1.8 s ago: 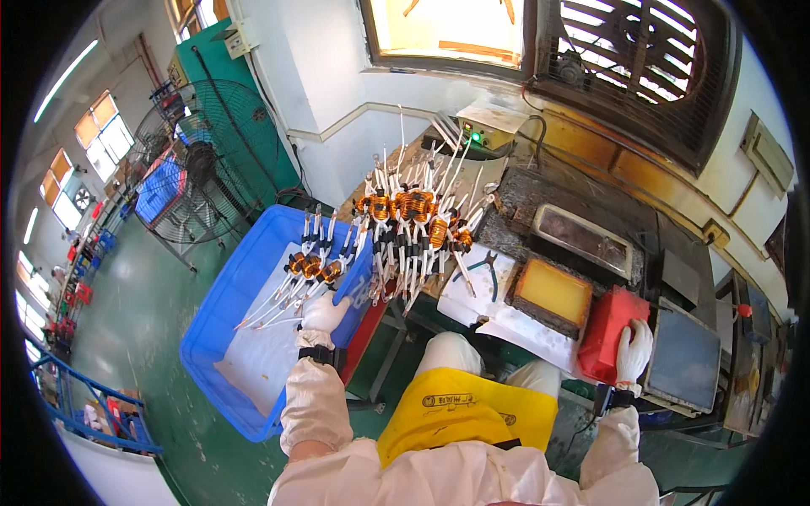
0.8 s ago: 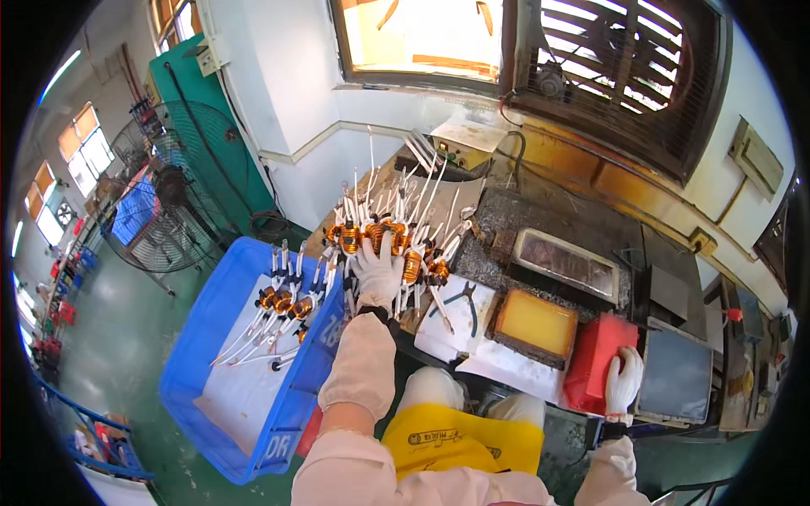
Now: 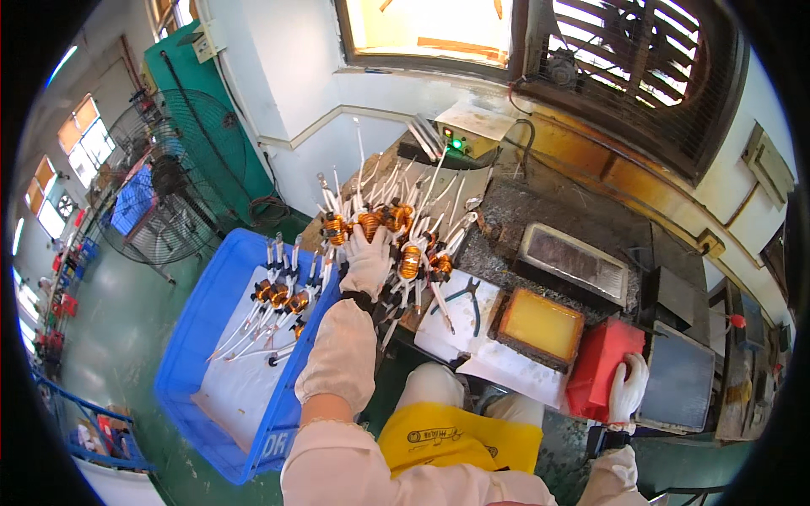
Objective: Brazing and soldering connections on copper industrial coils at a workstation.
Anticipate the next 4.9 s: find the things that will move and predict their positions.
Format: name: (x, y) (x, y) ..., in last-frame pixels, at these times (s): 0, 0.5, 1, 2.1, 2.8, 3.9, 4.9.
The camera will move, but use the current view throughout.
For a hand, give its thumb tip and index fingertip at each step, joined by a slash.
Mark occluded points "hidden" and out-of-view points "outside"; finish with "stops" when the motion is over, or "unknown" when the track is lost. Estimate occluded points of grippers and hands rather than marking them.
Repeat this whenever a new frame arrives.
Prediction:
copper toroidal coil with white leads: (263, 291) (263, 291) (265, 289) (268, 292) (236, 302) (417, 406) (488, 432)
left hand: (387, 244)/(380, 227) (340, 294)/(344, 288) (261, 295)/(259, 294) (270, 297)/(262, 293) (235, 286)/(225, 287) (420, 389)/(408, 388) (502, 434)/(500, 429)
right hand: (624, 367)/(629, 358) (626, 361)/(631, 352) (626, 363)/(630, 355) (626, 368)/(631, 360) (626, 363)/(630, 354) (561, 430)/(567, 396) (469, 456)/(477, 427)

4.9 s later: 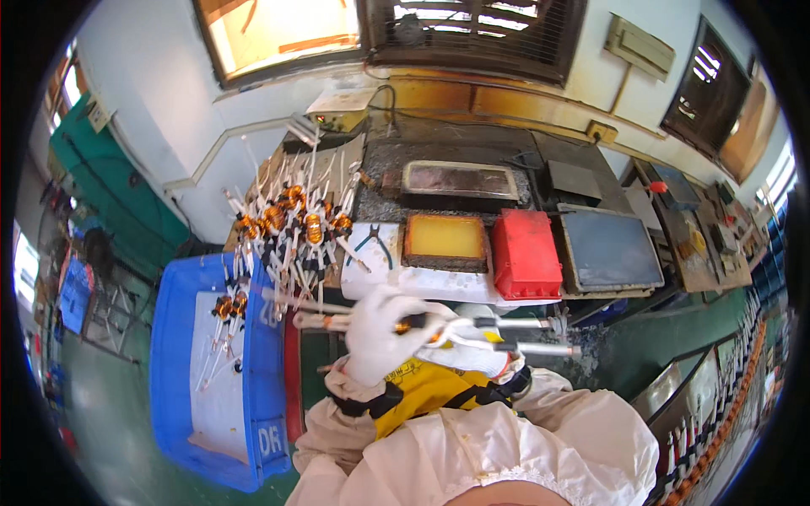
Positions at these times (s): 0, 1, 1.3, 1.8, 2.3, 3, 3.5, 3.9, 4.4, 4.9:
copper toroidal coil with white leads: (424, 329) (475, 297) (478, 300) (474, 302) (475, 303) (478, 305) (505, 300) (505, 300) (512, 265) (515, 243)
left hand: (429, 318)/(422, 310) (433, 309)/(431, 301) (433, 309)/(432, 306) (426, 306)/(428, 301) (419, 306)/(434, 301) (386, 303)/(396, 297) (372, 295)/(385, 293) (357, 283)/(372, 286) (446, 303)/(457, 319) (446, 274)/(455, 289)
right hand: (424, 363)/(418, 335) (475, 316)/(472, 302) (478, 315)/(471, 302) (483, 313)/(464, 298) (476, 315)/(465, 303) (486, 323)/(479, 315) (517, 312)/(498, 296) (521, 321)/(507, 300) (508, 281)/(512, 269) (514, 255)/(517, 252)

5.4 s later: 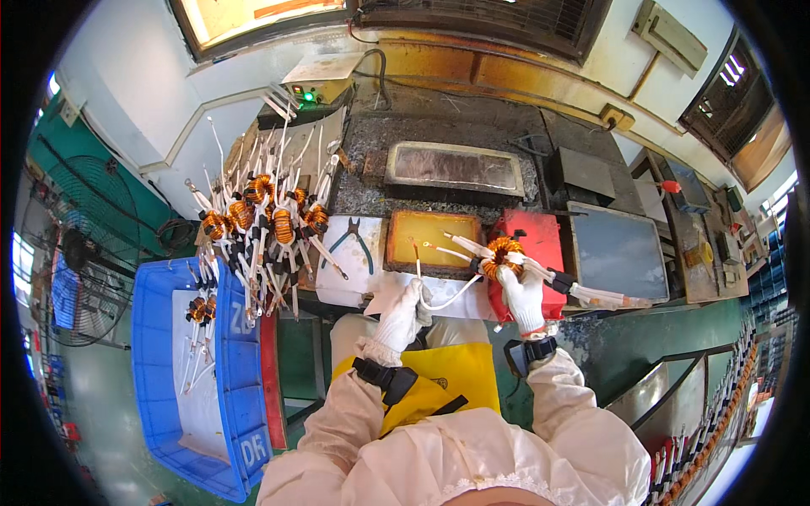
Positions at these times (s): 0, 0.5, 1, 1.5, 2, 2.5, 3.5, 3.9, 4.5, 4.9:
copper toroidal coil with white leads: (502, 259) (502, 258) (500, 258) (502, 256) (523, 232) (524, 206) (523, 202) (520, 200) stops
left hand: (412, 282)/(425, 297) (412, 284)/(425, 299) (413, 286)/(425, 299) (413, 284)/(425, 296) (444, 245)/(451, 248) (457, 210)/(462, 217) (462, 200)/(467, 206) (462, 197)/(469, 204) (455, 195)/(462, 200) (440, 196)/(448, 200)
right hand: (500, 269)/(507, 258) (498, 268)/(503, 258) (496, 267)/(503, 257) (501, 265)/(506, 255) (531, 232)/(524, 239) (533, 200)/(520, 208) (535, 191)/(517, 202) (533, 188)/(516, 197) (531, 186)/(515, 196) (521, 187)/(513, 200)

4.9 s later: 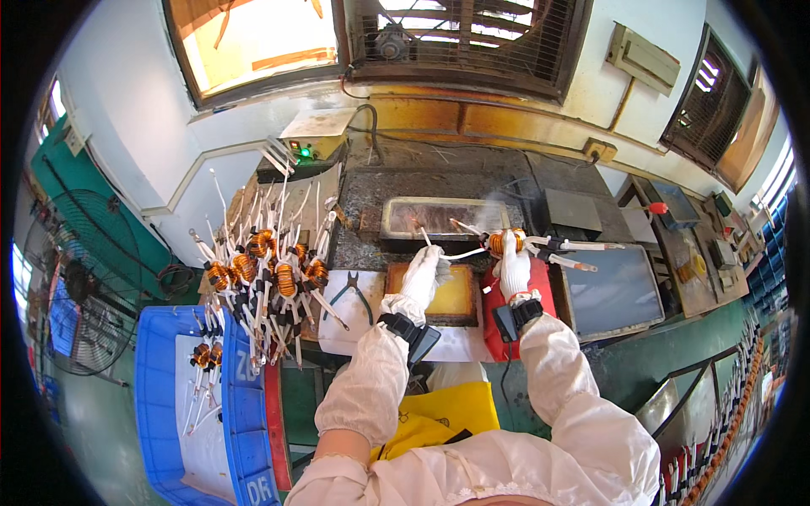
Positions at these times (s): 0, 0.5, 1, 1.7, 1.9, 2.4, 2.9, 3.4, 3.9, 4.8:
copper toroidal coil with white leads: (506, 243) (501, 242) (501, 242) (502, 241) (501, 242) (502, 239) (511, 240) (521, 245) (527, 250) (567, 297)
left hand: (433, 247)/(441, 250) (424, 247)/(433, 251) (425, 248)/(432, 253) (424, 249)/(431, 253) (424, 250)/(431, 254) (425, 248)/(432, 253) (432, 251)/(439, 256) (438, 256)/(446, 261) (442, 261)/(450, 265) (512, 304)/(521, 313)
right hand: (509, 232)/(503, 244) (499, 234)/(506, 245) (497, 237)/(507, 245) (495, 238)/(506, 246) (495, 238)/(504, 246) (496, 235)/(506, 245) (504, 237)/(513, 245) (516, 241)/(525, 244) (522, 248)/(530, 250) (587, 299)/(560, 286)

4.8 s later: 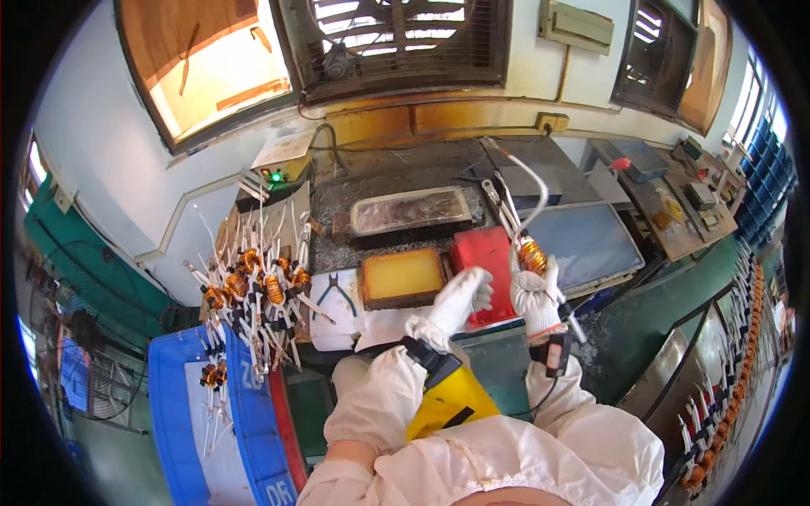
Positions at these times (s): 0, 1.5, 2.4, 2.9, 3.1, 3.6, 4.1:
copper toroidal coil with white leads: (532, 257) (512, 294) (520, 300) (514, 287) (471, 262) (299, 278) (233, 277)
left hand: (476, 271)/(488, 280) (518, 311)/(512, 294) (526, 318)/(518, 296) (516, 304)/(514, 298) (478, 280)/(481, 281) (319, 290)/(321, 287) (248, 285)/(249, 285)
right hand: (551, 255)/(522, 248) (507, 335)/(513, 328) (592, 277)/(595, 283) (617, 227)/(607, 228) (580, 239)/(572, 239) (486, 260)/(482, 263) (487, 263)/(484, 268)

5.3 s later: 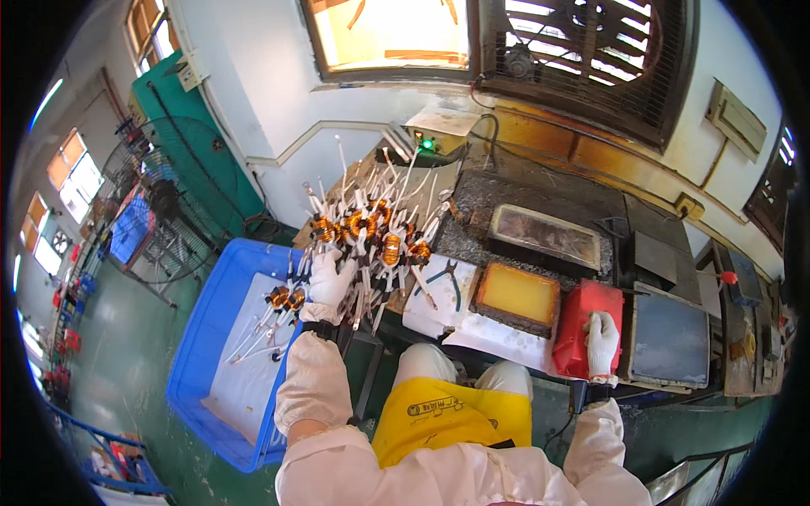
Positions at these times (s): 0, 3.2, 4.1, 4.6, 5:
left hand: (351, 263)/(338, 253) (302, 318)/(308, 328) stops
right hand: (596, 315)/(590, 318) (609, 317)/(604, 306) stops

